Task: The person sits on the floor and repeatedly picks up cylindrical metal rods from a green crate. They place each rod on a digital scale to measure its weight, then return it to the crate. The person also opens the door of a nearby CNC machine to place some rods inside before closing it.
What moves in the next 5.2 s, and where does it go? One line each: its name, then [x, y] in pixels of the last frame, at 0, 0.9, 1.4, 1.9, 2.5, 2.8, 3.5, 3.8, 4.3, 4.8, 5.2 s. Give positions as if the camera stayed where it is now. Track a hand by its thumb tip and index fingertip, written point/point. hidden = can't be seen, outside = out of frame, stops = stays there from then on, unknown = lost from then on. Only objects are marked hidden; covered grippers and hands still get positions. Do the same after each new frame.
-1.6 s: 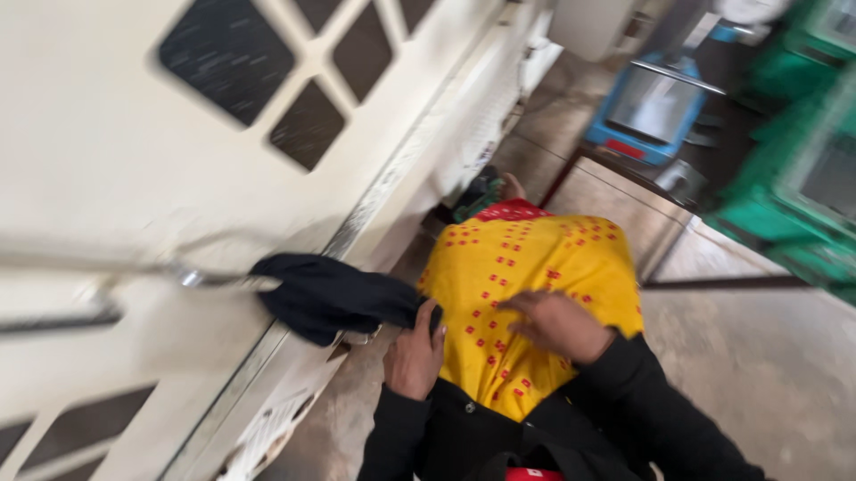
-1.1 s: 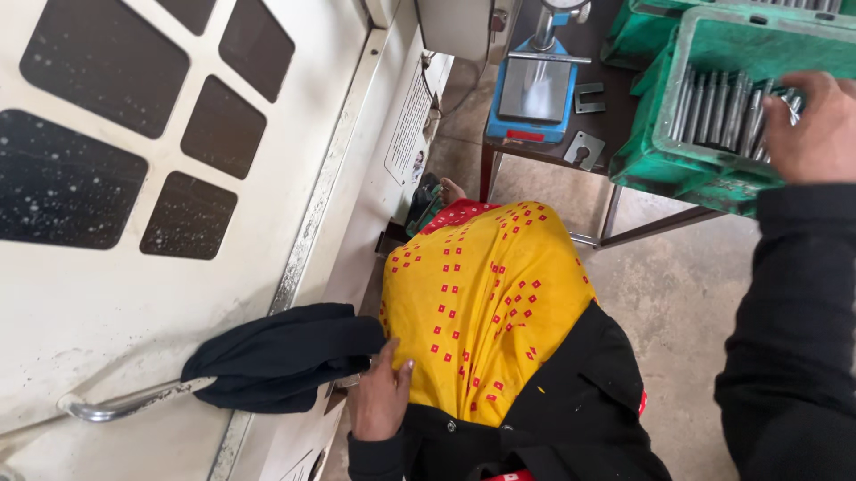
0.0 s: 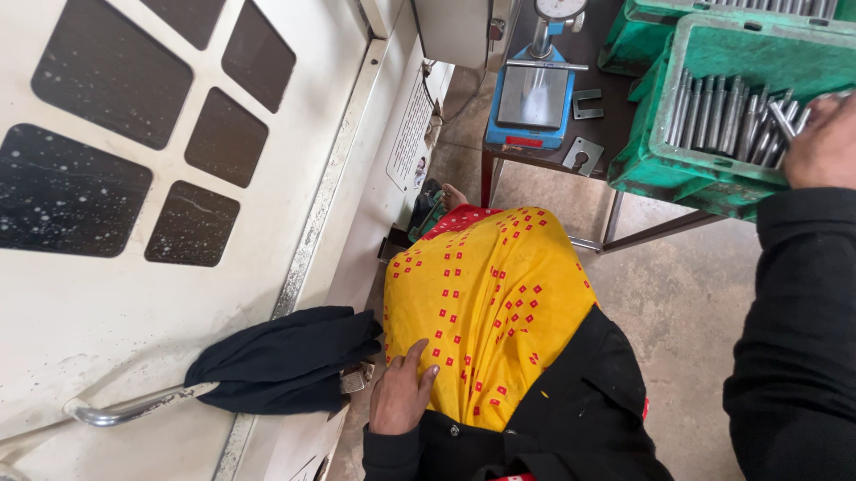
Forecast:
cylindrical metal rod: hidden [719, 147] [413, 359] [419, 347] [414, 351] [429, 346] outside [2, 459] [9, 404] [61, 379] [83, 354]
cylindrical metal rod: hidden [700, 142] [421, 350] [430, 335] [424, 339] [478, 349] [536, 299] [550, 299] [449, 288] [325, 275] [204, 262]
left hand: [433, 369]/[420, 340] [436, 344]/[429, 324] [392, 333]/[407, 335] [399, 335]/[414, 328] [396, 338]/[415, 331] [441, 352]/[453, 335] outside outside outside [13, 362]/outside [69, 343]/outside
right hand: [831, 105]/[822, 102] [725, 148]/[708, 143] [463, 380]/[435, 368] [451, 356]/[441, 321] [451, 365]/[434, 332] [474, 371]/[459, 345] [526, 291]/[511, 311] [531, 266]/[533, 308] [397, 272]/[397, 305] [274, 263]/[270, 271] [171, 271]/[164, 273]

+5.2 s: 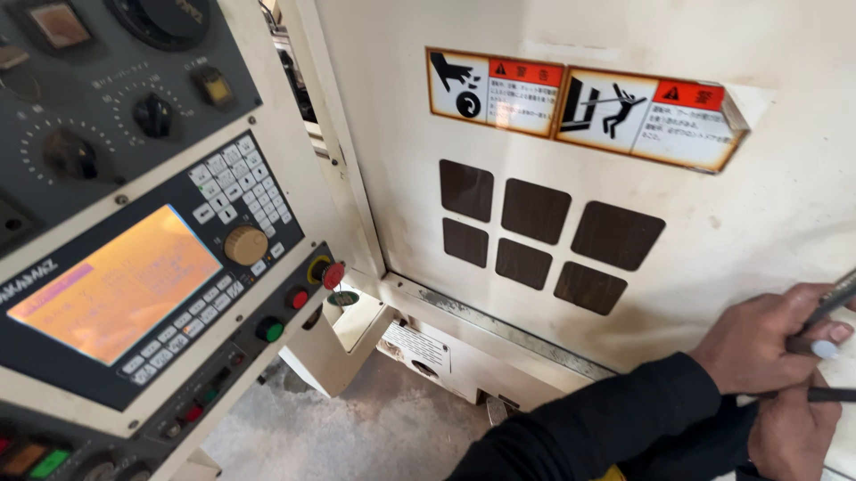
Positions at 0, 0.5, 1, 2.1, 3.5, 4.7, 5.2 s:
cylindrical metal rod: [811, 346] [815, 344] [797, 339] [796, 326] [789, 339] [805, 339] [796, 340]
cylindrical metal rod: [809, 394] [790, 405] [781, 402] [774, 397] hidden hidden hidden
left hand: [837, 345]/[826, 295] [831, 350]/[819, 312] [825, 347]/[816, 304] [826, 334]/[824, 311] [813, 354]/[809, 283] [825, 352]/[815, 293] [817, 350]/[809, 296]
right hand: [800, 367]/[776, 351] [788, 371]/[770, 363] [779, 367]/[759, 363] [760, 357]/[744, 357] unknown

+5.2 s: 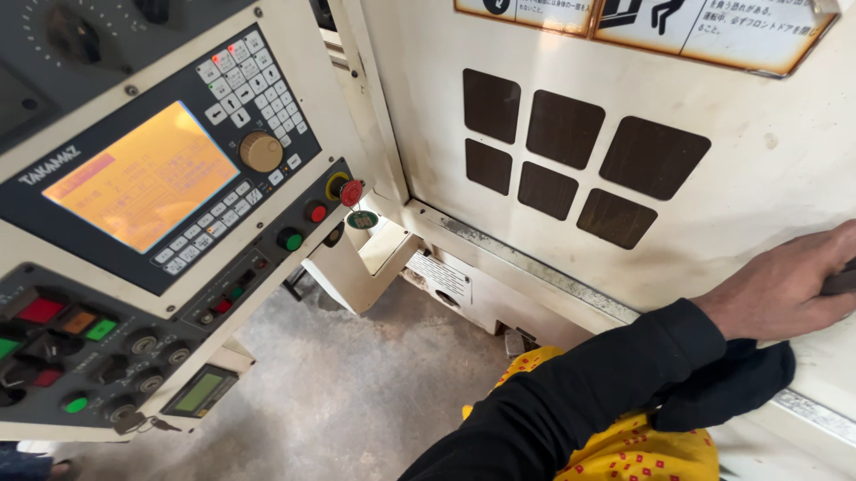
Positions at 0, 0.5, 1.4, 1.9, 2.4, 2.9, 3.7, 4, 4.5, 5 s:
cylindrical metal rod: [840, 282] [837, 279] [847, 266] [833, 266] [819, 269] [815, 267] [816, 269] stops
left hand: outside outside outside [852, 288]/outside [850, 283]/[855, 230] [850, 278]/[851, 231] [849, 282]/[850, 233] [849, 283]/[850, 234] [848, 285]/[854, 229] [843, 288]/[848, 238]

